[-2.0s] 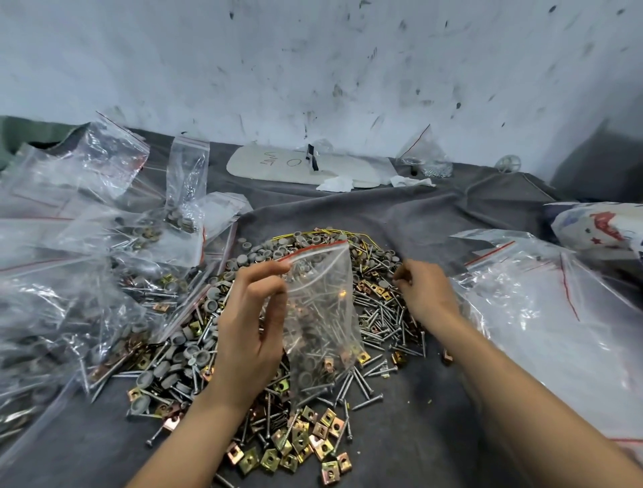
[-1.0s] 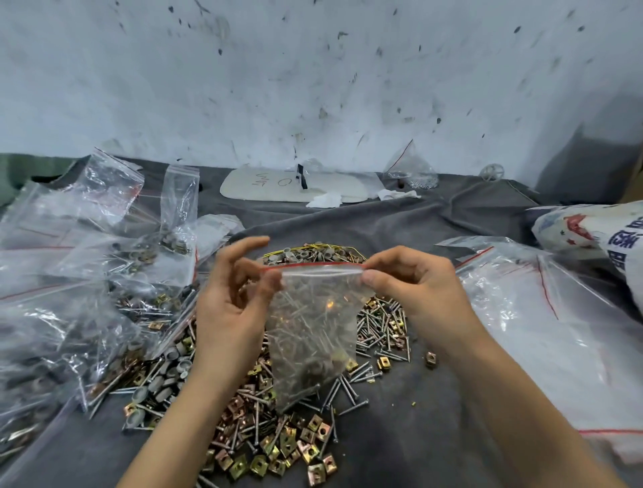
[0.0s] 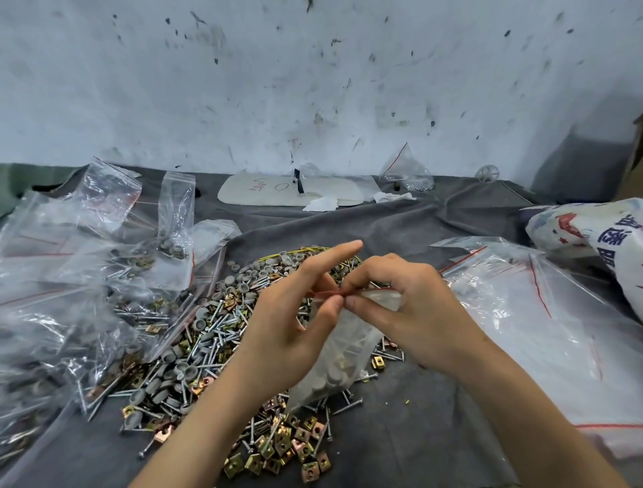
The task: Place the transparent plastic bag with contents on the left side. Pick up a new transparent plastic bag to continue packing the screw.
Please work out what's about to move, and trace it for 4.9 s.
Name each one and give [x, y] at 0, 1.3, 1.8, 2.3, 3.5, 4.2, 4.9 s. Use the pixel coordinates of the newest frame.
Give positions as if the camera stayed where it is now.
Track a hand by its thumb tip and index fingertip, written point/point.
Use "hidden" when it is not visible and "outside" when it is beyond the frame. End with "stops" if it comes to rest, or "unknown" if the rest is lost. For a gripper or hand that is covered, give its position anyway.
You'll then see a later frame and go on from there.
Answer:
clear zip bag with red seal: [337, 344] [338, 349] [343, 345] [202, 222] [100, 255] stops
small clear zip bag: hidden hidden hidden [425, 306] [340, 303] [326, 318] [371, 325]
left hand: [338, 294]/[357, 242] [339, 304]/[329, 326] [326, 314]/[339, 320] [157, 186]/[182, 188] [335, 317]/[336, 326] [349, 349]/[339, 351] [352, 340]/[345, 346]
right hand: [340, 301]/[337, 295] [371, 302]/[393, 326] [382, 283]/[392, 323] [408, 298]/[408, 318] [340, 325]/[349, 304] [371, 334]/[378, 300] [393, 332]/[396, 299]

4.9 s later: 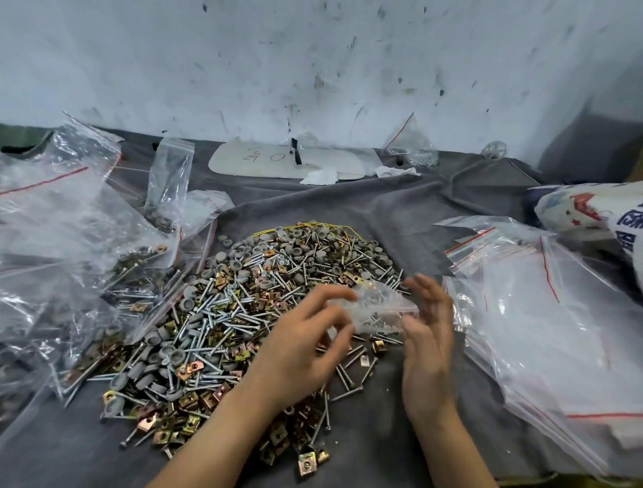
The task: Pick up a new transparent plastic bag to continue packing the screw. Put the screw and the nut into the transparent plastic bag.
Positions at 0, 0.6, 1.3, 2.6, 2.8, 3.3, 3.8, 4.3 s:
small clear zip bag: [376, 309] [333, 355] [356, 387] [349, 380] [348, 380] [349, 381] [349, 377] [347, 375]
left hand: [355, 325]/[347, 331] [301, 297]/[311, 305] [324, 317]/[333, 333] [314, 308]/[321, 321] [313, 307]/[320, 321] [317, 307]/[324, 325] [312, 309]/[318, 324] [312, 307]/[320, 321]
right hand: [399, 316]/[403, 281] [384, 339]/[375, 317] [390, 255]/[387, 250] [364, 335]/[365, 324] [364, 329]/[368, 331] [374, 267]/[370, 250] [360, 314]/[354, 312] [363, 349]/[357, 350]

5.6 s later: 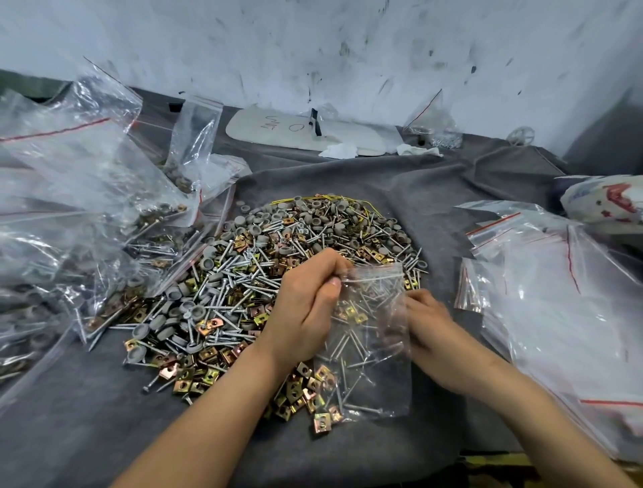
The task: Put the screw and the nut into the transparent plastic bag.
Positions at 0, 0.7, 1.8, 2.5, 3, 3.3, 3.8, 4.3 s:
left hand: [338, 273]/[345, 291] [345, 276]/[348, 292] [337, 270]/[342, 288] [344, 272]/[351, 288] [343, 273]/[350, 288] [335, 268]/[345, 282] [351, 279]/[359, 284] [341, 272]/[351, 278]
right hand: [385, 335]/[376, 331] [364, 256]/[367, 250] [356, 341]/[356, 341] [390, 239]/[389, 231] [378, 289]/[373, 291] [364, 356]/[357, 345] [365, 260]/[358, 257] [384, 291]/[373, 286]

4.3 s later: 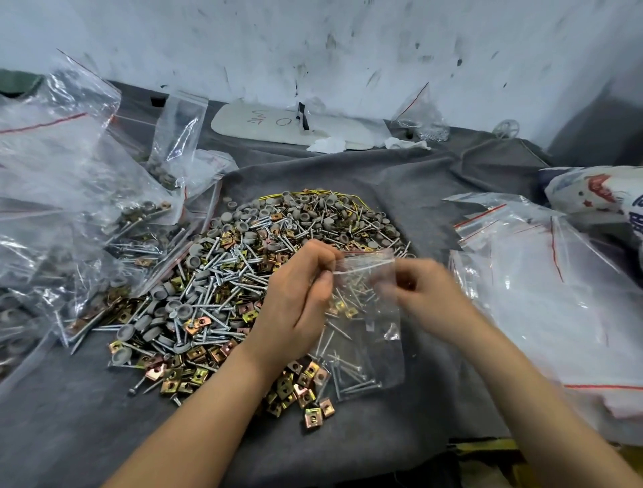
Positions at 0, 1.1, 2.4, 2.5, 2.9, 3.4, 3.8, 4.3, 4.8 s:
square brass nut: hidden hidden hidden hidden hidden hidden [349, 254] [356, 375] [356, 375]
right hand: [373, 285]/[362, 280] [363, 231]/[354, 220] [375, 223]/[364, 229] [370, 239]/[363, 240] [324, 308]/[326, 297] [335, 304]/[331, 298] [355, 256]/[343, 246] [339, 294]/[342, 297] [330, 302]/[326, 295]

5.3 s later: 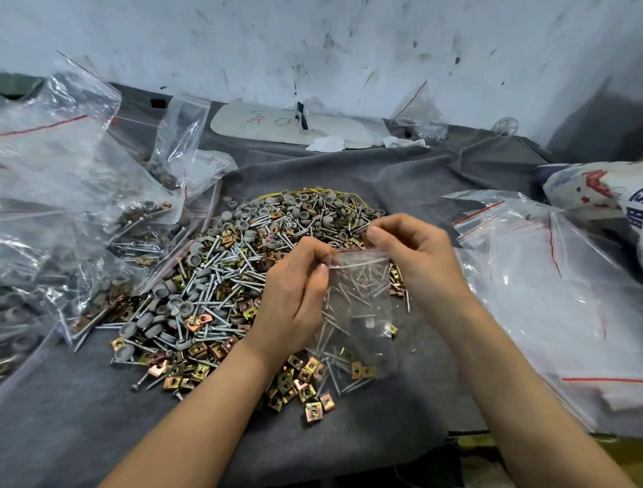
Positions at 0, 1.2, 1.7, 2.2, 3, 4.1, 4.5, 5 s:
small clear zip bag: [358, 320] [356, 317] [356, 317] [355, 321] [357, 318] [354, 313] [355, 310] [362, 307]
left hand: [323, 259]/[332, 265] [325, 261]/[335, 268] [326, 260]/[336, 270] [325, 260]/[332, 268] [327, 260]/[336, 270] [320, 255]/[329, 263] [334, 257]/[336, 261] [341, 254]/[343, 256]
right hand: [365, 233]/[364, 234] [371, 244]/[362, 237] [370, 241]/[369, 235] [340, 256]/[344, 247] [368, 255]/[362, 250] [373, 239]/[370, 236] [351, 215]/[356, 207] [385, 210]/[351, 233]

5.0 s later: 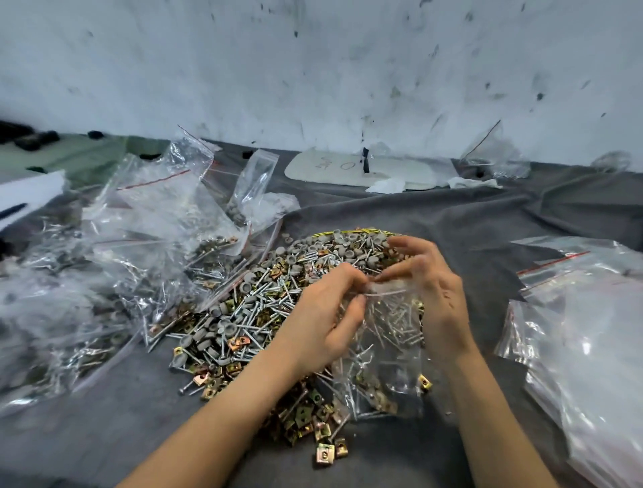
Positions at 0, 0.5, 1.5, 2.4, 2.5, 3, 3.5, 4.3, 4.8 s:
small clear zip bag: [382, 350] [254, 142] [276, 251] stops
left hand: [363, 294]/[368, 295] [243, 153]/[242, 151] [292, 286]/[293, 279] [284, 280]/[287, 276] [284, 280]/[286, 275] [282, 278]/[284, 274] [278, 269]/[282, 270] [280, 281]/[283, 276] [279, 280]/[282, 274]
right hand: [404, 254]/[376, 274] [335, 270]/[334, 268] [306, 269]/[298, 259] [340, 242]/[331, 236] [317, 252]/[307, 241] [357, 240]/[346, 276] [346, 252]/[338, 270] [360, 239]/[341, 266] [347, 254]/[345, 291]

